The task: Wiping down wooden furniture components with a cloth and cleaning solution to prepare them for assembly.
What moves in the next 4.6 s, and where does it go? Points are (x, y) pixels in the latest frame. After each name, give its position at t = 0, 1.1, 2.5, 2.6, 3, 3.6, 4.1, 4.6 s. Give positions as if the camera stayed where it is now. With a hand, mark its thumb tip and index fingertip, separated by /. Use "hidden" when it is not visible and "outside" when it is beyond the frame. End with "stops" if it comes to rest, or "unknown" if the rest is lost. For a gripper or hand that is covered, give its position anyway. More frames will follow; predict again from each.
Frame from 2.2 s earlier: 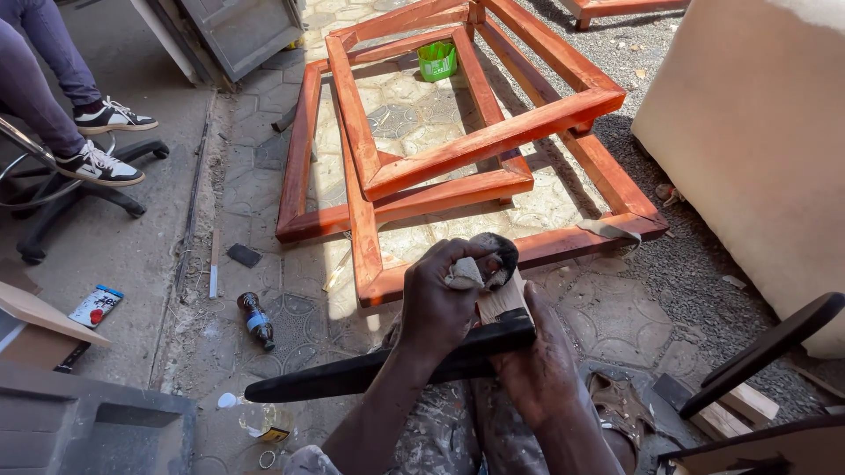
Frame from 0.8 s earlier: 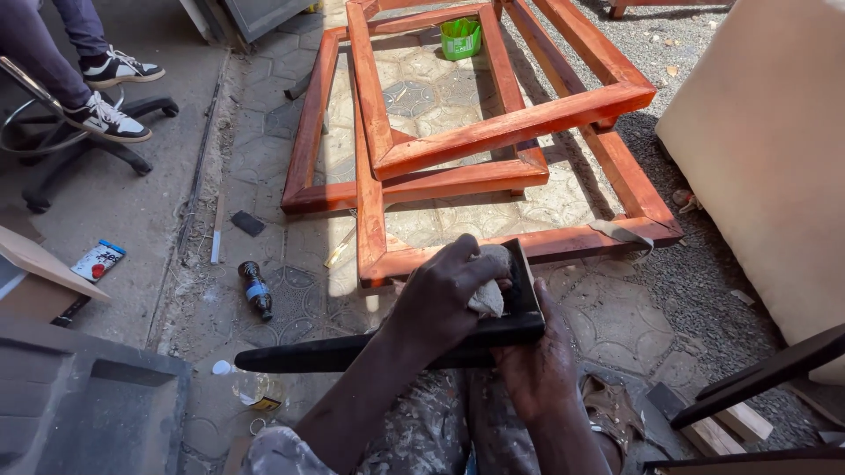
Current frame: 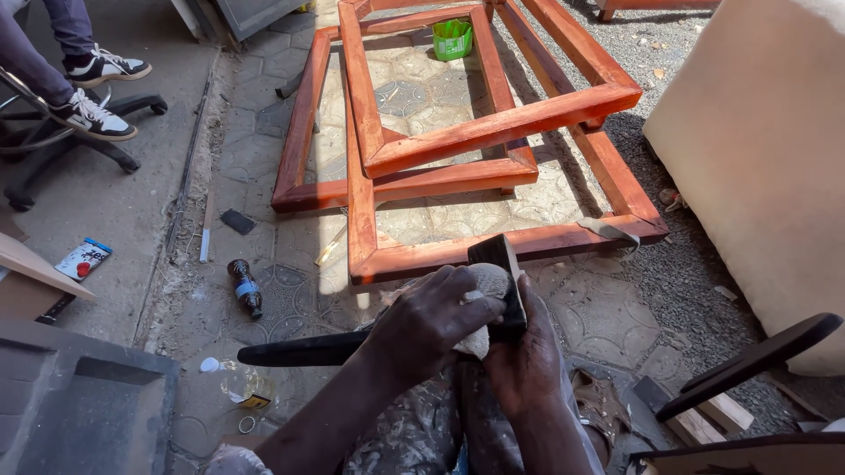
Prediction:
black forked wooden furniture leg: (416, 338) (425, 343) (415, 338) (415, 345) (401, 344) (398, 348) (398, 347) (428, 333)
stained white cloth: (482, 303) (488, 232) (484, 299) (464, 331) (521, 326) (560, 334) (479, 340) (249, 375)
left hand: (468, 325)/(494, 307) (482, 241)/(498, 227) (507, 307)/(505, 298) (484, 318)/(486, 315) (525, 332)/(549, 308) (538, 312)/(549, 306) (466, 343)/(479, 319) (244, 378)/(245, 370)
right hand: (521, 290)/(497, 283) (526, 284)/(492, 280) (531, 286)/(505, 296) (529, 284)/(497, 288) (562, 302)/(493, 307) (571, 298)/(501, 266) (567, 307)/(504, 294) (578, 305)/(518, 285)

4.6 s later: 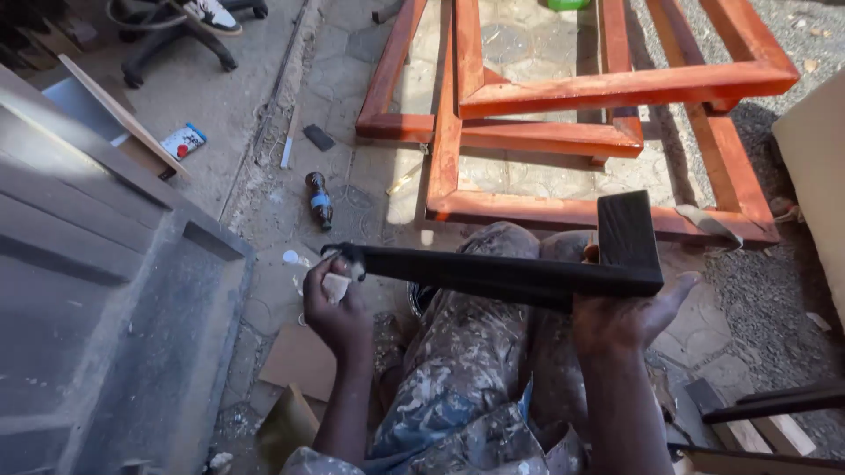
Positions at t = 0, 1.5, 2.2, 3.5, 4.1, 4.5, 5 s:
black forked wooden furniture leg: (515, 277) (514, 275) (504, 280) (538, 221) (613, 87) (580, 155) (585, 171)
stained white cloth: (341, 273) (371, 255) (340, 264) (305, 198) (426, 227) (457, 297) (456, 290)
left hand: (337, 275)/(338, 269) (370, 261)/(374, 244) (326, 253)/(329, 246) (328, 186)/(309, 190) (428, 225)/(426, 226) (451, 300)/(448, 297) (455, 301)/(447, 299)
right hand: (692, 284)/(630, 250) (623, 267)/(593, 251) (723, 344)/(690, 331) (660, 267)/(699, 226) (759, 185)/(750, 177) (749, 277)/(663, 265) (704, 321)/(623, 309)

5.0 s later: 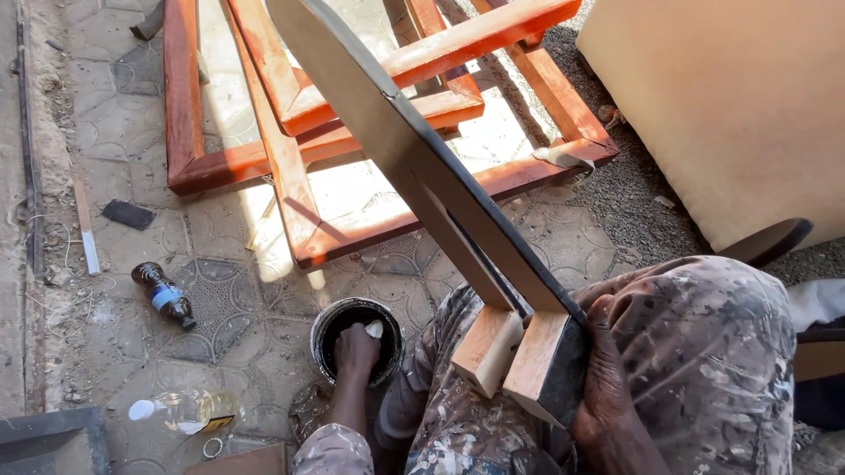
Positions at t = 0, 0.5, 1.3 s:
black forked wooden furniture leg: (442, 185) (393, 176) (316, 181)
stained white cloth: (372, 330) (323, 351) (516, 330)
left hand: (375, 343)/(367, 343) (327, 342)/(338, 339) (480, 351)/(480, 314)
right hand: (609, 305)/(535, 314) (591, 304)/(509, 303) (509, 295)/(476, 275)

